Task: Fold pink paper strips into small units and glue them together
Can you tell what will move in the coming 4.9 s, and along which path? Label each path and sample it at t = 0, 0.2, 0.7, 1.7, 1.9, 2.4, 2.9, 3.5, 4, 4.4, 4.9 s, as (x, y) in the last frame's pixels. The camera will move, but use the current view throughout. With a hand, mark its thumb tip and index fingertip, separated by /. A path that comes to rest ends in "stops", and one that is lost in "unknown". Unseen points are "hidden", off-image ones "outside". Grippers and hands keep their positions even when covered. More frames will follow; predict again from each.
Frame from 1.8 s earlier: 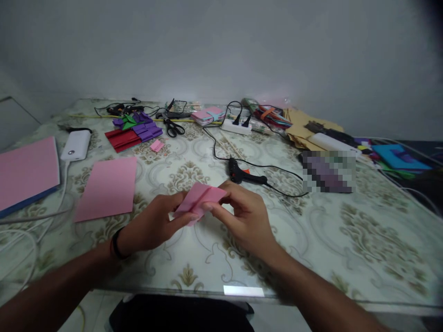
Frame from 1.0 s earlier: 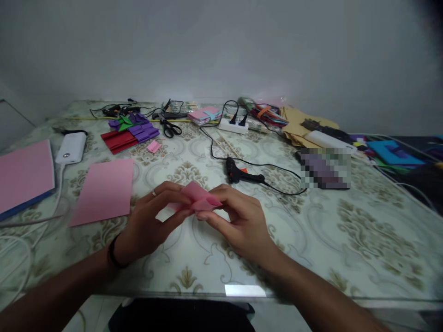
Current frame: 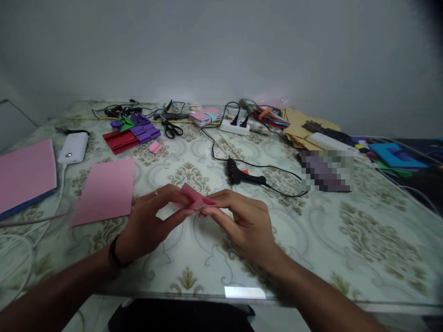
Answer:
folded pink paper strip: (197, 200) (195, 197) (195, 197) (194, 204) (194, 207) (193, 207) (192, 213) (190, 217) (190, 216) (193, 212) (192, 208)
left hand: (192, 209)/(190, 206) (192, 206)/(191, 204) (192, 204)/(191, 204) (193, 206)/(192, 204) (193, 208)/(192, 208) (194, 212)/(192, 210) (194, 215)/(193, 216) (192, 216)/(194, 218) (194, 215)/(197, 220) (197, 214)/(195, 217) (192, 209)/(194, 211)
right hand: (202, 209)/(200, 212) (201, 206)/(199, 207) (201, 207)/(196, 208) (199, 207)/(197, 213) (199, 209)/(199, 216) (200, 213)/(199, 217) (197, 216)/(199, 223) (198, 218)/(200, 225) (196, 217)/(201, 224) (199, 211)/(202, 219) (194, 214)/(200, 225)

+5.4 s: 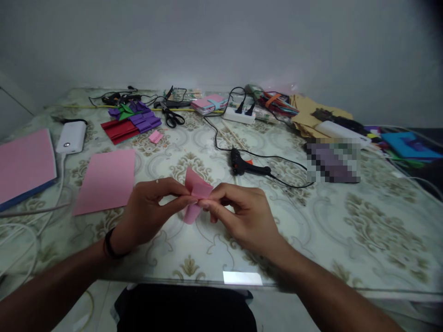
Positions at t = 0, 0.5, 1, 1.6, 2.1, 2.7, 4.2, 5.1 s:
folded pink paper strip: (197, 196) (196, 196) (195, 200) (196, 198) (196, 196) (198, 189) (198, 182) (197, 175)
right hand: (199, 200)/(206, 211) (197, 201)/(205, 214) (195, 202)/(206, 215) (197, 199)/(206, 211) (194, 198)/(201, 208) stops

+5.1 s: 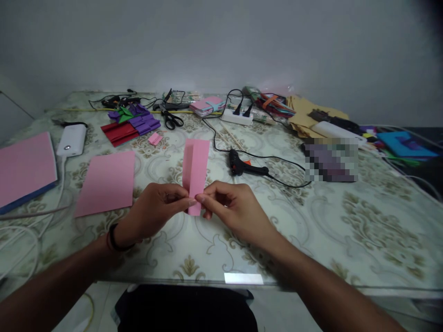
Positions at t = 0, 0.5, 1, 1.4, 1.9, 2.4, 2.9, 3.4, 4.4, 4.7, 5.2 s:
folded pink paper strip: (196, 176) (198, 171) (184, 172) (174, 172) (192, 192) (193, 206) (190, 215) (181, 194) (196, 206) (196, 206) (193, 218)
left hand: (196, 199)/(194, 207) (197, 198)/(194, 205) (196, 197)/(195, 201) (189, 191)/(188, 197) (195, 203)/(195, 201) (192, 207)/(194, 209) (189, 210)/(192, 218) (173, 174)/(165, 192) (182, 194)/(180, 194) (183, 198)/(186, 194) (187, 204)/(192, 207)
right hand: (193, 196)/(198, 206) (191, 197)/(198, 207) (192, 198)/(198, 214) (194, 202)/(203, 221) (200, 198)/(200, 208) (201, 207)/(198, 214) (196, 214)/(198, 224) (186, 219)/(188, 189) (205, 193)/(201, 191) (206, 192)/(202, 192) (196, 204)/(194, 209)

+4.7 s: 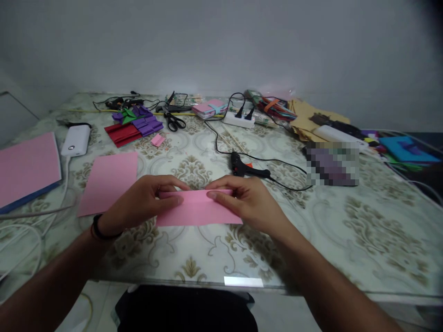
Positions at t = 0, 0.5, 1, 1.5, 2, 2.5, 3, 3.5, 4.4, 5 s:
folded pink paper strip: (199, 207) (195, 219) (177, 208) (187, 216) (191, 222) (187, 219) (189, 217) (193, 222) (193, 224) (182, 213)
left hand: (185, 199)/(188, 195) (189, 205)/(194, 208) (178, 191)/(177, 196) (187, 196)/(186, 201) (189, 203)/(191, 207) (185, 199)/(187, 203) (185, 197)/(187, 200) (185, 204)/(189, 207) (186, 209)/(189, 212) (169, 196)/(172, 199)
right hand: (208, 194)/(204, 193) (199, 206)/(197, 210) (219, 192)/(220, 195) (207, 197)/(206, 200) (203, 207)/(201, 211) (207, 207)/(208, 210) (203, 199)/(202, 200) (202, 206)/(201, 209) (198, 211)/(199, 215) (222, 200)/(223, 203)

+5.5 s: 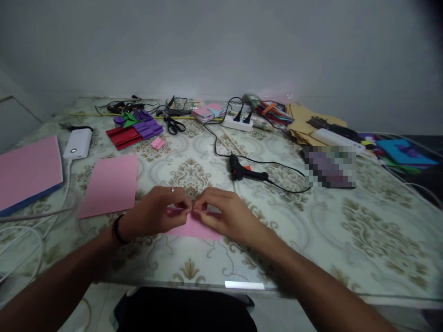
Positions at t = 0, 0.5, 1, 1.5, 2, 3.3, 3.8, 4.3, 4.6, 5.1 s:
folded pink paper strip: (192, 226) (210, 213) (199, 214) (194, 203) (191, 229) (179, 181) (196, 190) (195, 196) stops
left hand: (183, 210)/(187, 213) (173, 192)/(169, 195) (186, 198)/(183, 203) (181, 191)/(182, 185) (189, 214)/(179, 220) (182, 179)/(179, 179) (182, 189)/(181, 185) (182, 187)/(189, 180) (180, 191)/(191, 189) (185, 194)/(190, 184)
right hand: (197, 211)/(198, 216) (218, 199)/(218, 202) (204, 199)/(205, 199) (208, 190)/(205, 189) (201, 203)/(191, 201) (197, 207)/(196, 177) (210, 187)/(215, 187) (210, 188)/(201, 180) (213, 188)/(204, 187) (206, 192)/(201, 185)

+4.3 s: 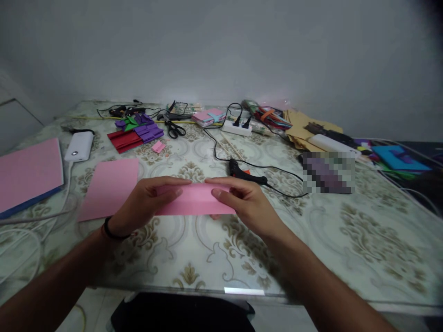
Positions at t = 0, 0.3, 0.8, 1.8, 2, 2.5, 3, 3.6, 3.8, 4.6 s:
folded pink paper strip: (195, 199) (195, 199) (193, 198) (193, 196) (193, 194) (192, 194) (192, 194) (191, 196) (194, 200) (204, 205)
left hand: (183, 190)/(190, 184) (181, 195)/(191, 192) (185, 197)/(190, 187) (185, 199)/(190, 192) (185, 200)/(188, 196) (186, 200)/(187, 194) (184, 197)/(186, 191) (187, 200)/(190, 193) (189, 204)/(190, 197) (201, 218)/(204, 208)
right hand: (211, 191)/(202, 184) (213, 192)/(205, 191) (206, 195)/(202, 189) (208, 198)/(200, 194) (208, 200)/(200, 197) (204, 200)/(199, 190) (203, 199)/(200, 192) (202, 198)/(197, 189) (201, 200)/(198, 194) (198, 211)/(195, 200)

